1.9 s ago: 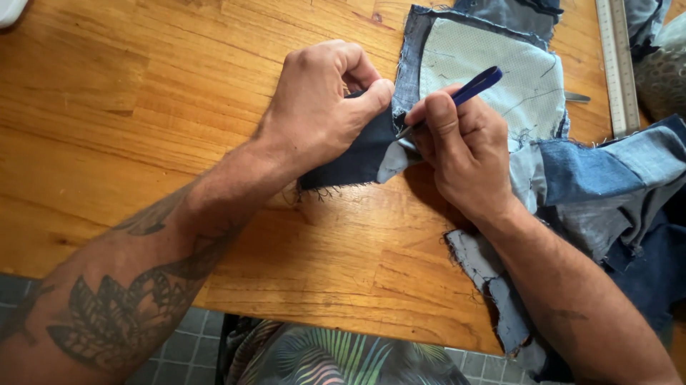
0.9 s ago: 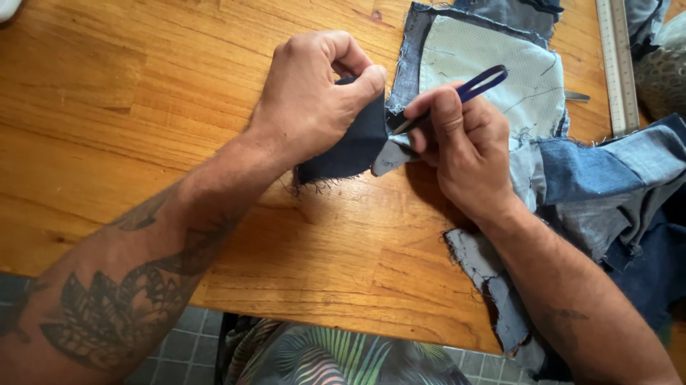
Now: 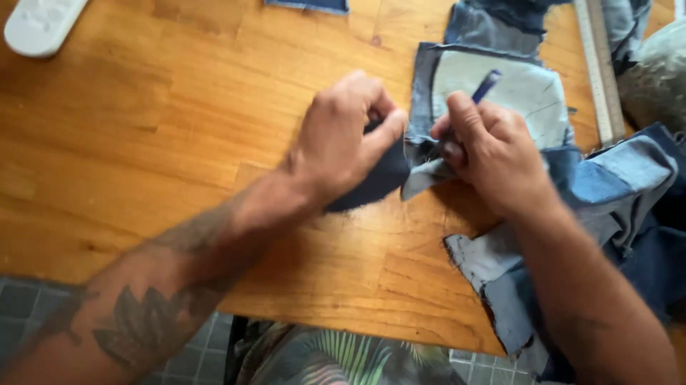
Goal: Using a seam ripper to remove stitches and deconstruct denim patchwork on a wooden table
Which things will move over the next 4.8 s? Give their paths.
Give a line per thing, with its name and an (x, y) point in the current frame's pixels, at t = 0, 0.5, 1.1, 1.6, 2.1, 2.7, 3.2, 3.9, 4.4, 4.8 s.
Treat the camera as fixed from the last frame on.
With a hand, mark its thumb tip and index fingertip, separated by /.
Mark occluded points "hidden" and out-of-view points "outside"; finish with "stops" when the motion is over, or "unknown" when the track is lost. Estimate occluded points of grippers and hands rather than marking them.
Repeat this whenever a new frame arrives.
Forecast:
blue thread snips: (467, 107) (450, 121) (451, 120) (450, 120) (447, 122) (448, 116) (485, 63) outside (534, 224) (548, 269)
dark navy denim square: (375, 173) (363, 152) (364, 151) (360, 146) (357, 143) (294, 49) (372, 61) outside outside outside
denim patchwork garment: (579, 192) (559, 194) (557, 196) (556, 196) (557, 194) (563, 196) (604, 208) (604, 208) (660, 241) (666, 261)
left hand: (401, 114)/(384, 124) (385, 94)/(366, 105) (380, 93)/(365, 103) (377, 88)/(364, 99) (376, 85)/(363, 97) (339, 13)/(334, 32) (343, 26)/(318, 4) outside (463, 189)/(438, 185) (445, 268)/(412, 228)
right hand: (451, 97)/(429, 137) (438, 119)/(416, 144) (438, 116)/(413, 140) (435, 118)/(413, 141) (432, 120)/(410, 142) (434, 113)/(412, 137) (428, 64)/(463, 37) outside (512, 228)/(509, 212) (507, 264)/(505, 230)

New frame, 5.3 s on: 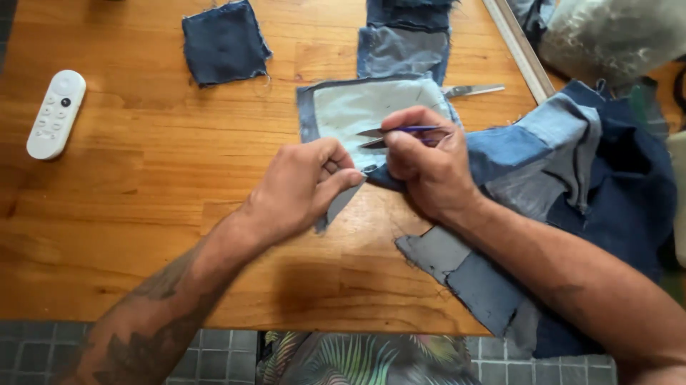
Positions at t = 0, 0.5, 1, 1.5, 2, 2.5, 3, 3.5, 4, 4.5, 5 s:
blue thread snips: (402, 135) (379, 138) (387, 114) (376, 114) (376, 117) (377, 117) (378, 115) (388, 109) (385, 109) (386, 116) (390, 111)
denim patchwork garment: (520, 190) (500, 176) (482, 154) (469, 156) (464, 156) (466, 157) (464, 156) (472, 159) (472, 149) (478, 153) (485, 151)
left hand: (355, 179)/(350, 175) (349, 161)/(352, 158) (340, 150)/(341, 152) (343, 151)/(339, 154) (337, 150)/(333, 156) (335, 149)/(332, 157) (333, 146)/(330, 153) (348, 174)/(341, 172) (334, 165)/(326, 167) (330, 154)/(325, 158) (325, 150)/(320, 153)
right hand: (385, 139)/(381, 125) (378, 134)/(360, 141) (374, 114)/(362, 125) (363, 117)/(363, 126) (364, 118)/(364, 128) (366, 119)/(364, 127) (367, 117)/(365, 124) (387, 100)/(371, 112) (378, 116)/(374, 125) (374, 121)/(375, 129) (374, 117)/(374, 130)

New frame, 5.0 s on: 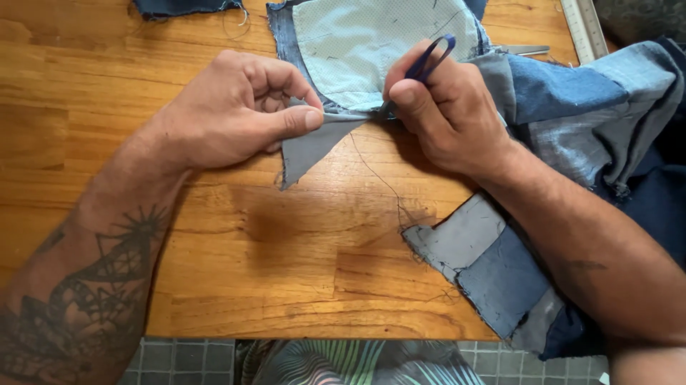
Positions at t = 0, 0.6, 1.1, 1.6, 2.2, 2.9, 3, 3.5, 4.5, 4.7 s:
blue thread snips: (418, 72) (423, 66) (435, 58) (420, 96) (451, 134) (431, 113) (440, 106) (461, 50) (419, 90) (419, 91)
denim patchwork garment: (555, 141) (554, 141) (570, 155) (563, 160) (567, 163) (554, 155) (554, 154) (563, 155) (544, 160) (547, 159)
left hand: (324, 120)/(318, 123) (321, 118)/(314, 117) (297, 149)/(301, 146) (281, 48)/(303, 60) (330, 98)/(317, 104) (353, 135)/(330, 101) (353, 135)/(331, 130) (348, 141)/(377, 145) (349, 145)/(335, 157) (352, 148)/(337, 158)
right hand: (398, 80)/(391, 97) (399, 75)/(393, 88) (417, 68)/(397, 85) (374, 122)/(388, 104) (403, 132)/(414, 135) (399, 127)/(402, 116) (400, 119)/(407, 106) (432, 66)/(431, 28) (401, 99)/(386, 99) (396, 102)/(384, 100)

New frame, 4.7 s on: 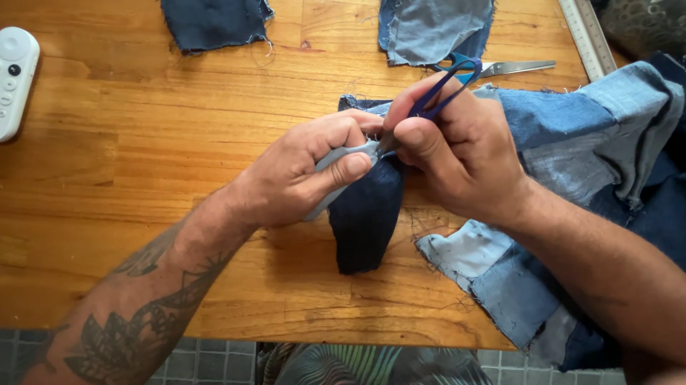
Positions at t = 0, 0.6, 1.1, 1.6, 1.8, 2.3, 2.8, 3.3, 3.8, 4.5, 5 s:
blue thread snips: (426, 109) (426, 111) (430, 108) (424, 112) (430, 109) (429, 111) (408, 147) (423, 154) (433, 144) (483, 98) (425, 167)
denim patchwork garment: (547, 169) (542, 170) (544, 168) (541, 169) (544, 171) (541, 170) (553, 170) (557, 172) (556, 168) (517, 196) (554, 157)
left hand: (365, 162)/(352, 171) (362, 158)/(353, 169) (361, 156)/(351, 166) (361, 157)/(351, 168) (361, 156)/(352, 167) (360, 156)/(351, 167) (360, 148)/(361, 138) (362, 138)/(348, 154) (379, 178)/(374, 171) (376, 165)/(381, 158) (377, 164)/(370, 161)
right hand: (405, 119)/(395, 117) (404, 123)/(395, 121) (407, 122)/(396, 120) (401, 129)/(390, 129) (407, 121)/(394, 125) (402, 130)/(394, 136) (388, 152)/(375, 127) (401, 150)/(407, 150) (400, 151)/(407, 149) (466, 104)/(447, 94) (435, 192)/(415, 161)

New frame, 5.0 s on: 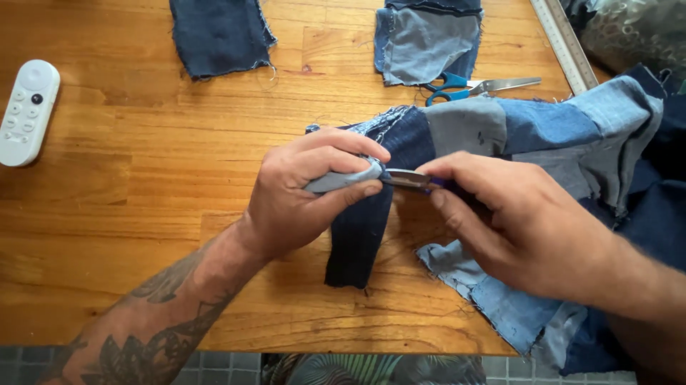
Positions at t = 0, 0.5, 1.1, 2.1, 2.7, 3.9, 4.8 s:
blue thread snips: (423, 182) (417, 177) (410, 179) (445, 287) (465, 303) (471, 277) (524, 209)
denim patchwork garment: (541, 171) (543, 160) (546, 158) (569, 203) (565, 235) (566, 253) (558, 261)
left hand: (378, 180)/(372, 177) (377, 180)/(371, 175) (377, 184)/(373, 179) (373, 233)/(358, 239) (388, 268)/(380, 275) (419, 296)/(405, 242) (413, 259)/(462, 218)
right hand: (433, 204)/(414, 176) (414, 193)/(412, 148) (410, 188)/(408, 164) (449, 268)/(437, 249) (454, 289)/(449, 270) (448, 287)/(423, 283) (518, 238)/(511, 189)

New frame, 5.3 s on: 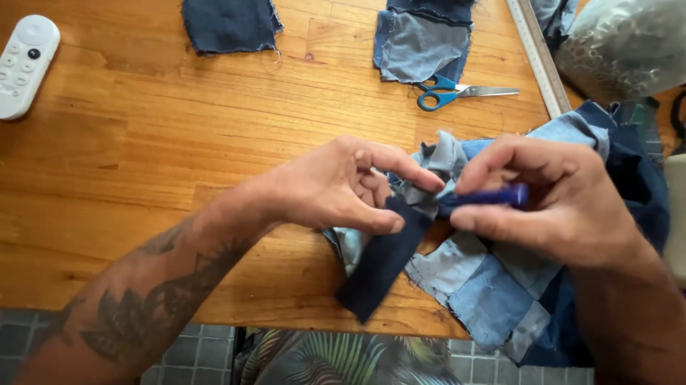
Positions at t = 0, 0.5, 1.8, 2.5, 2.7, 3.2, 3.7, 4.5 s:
blue thread snips: (477, 198) (560, 193) (481, 186) (526, 168) (490, 187) (460, 175) (448, 173) (448, 180)
denim patchwork garment: (509, 246) (509, 219) (560, 212) (506, 219) (506, 254) (569, 204) (569, 211) (571, 211)
left hand: (402, 231)/(438, 189) (410, 236)/(448, 192) (387, 195)/(361, 186) (405, 225)/(373, 210) (404, 237)/(379, 225) (396, 229)/(376, 216) (396, 229)/(375, 216) (396, 237)/(368, 219)
right hand: (461, 218)/(469, 197) (539, 198)/(540, 186) (458, 189)/(480, 188) (514, 175)/(485, 154) (480, 205)/(457, 176) (450, 193)/(432, 179) (438, 193)/(419, 178) (435, 203)/(417, 184)

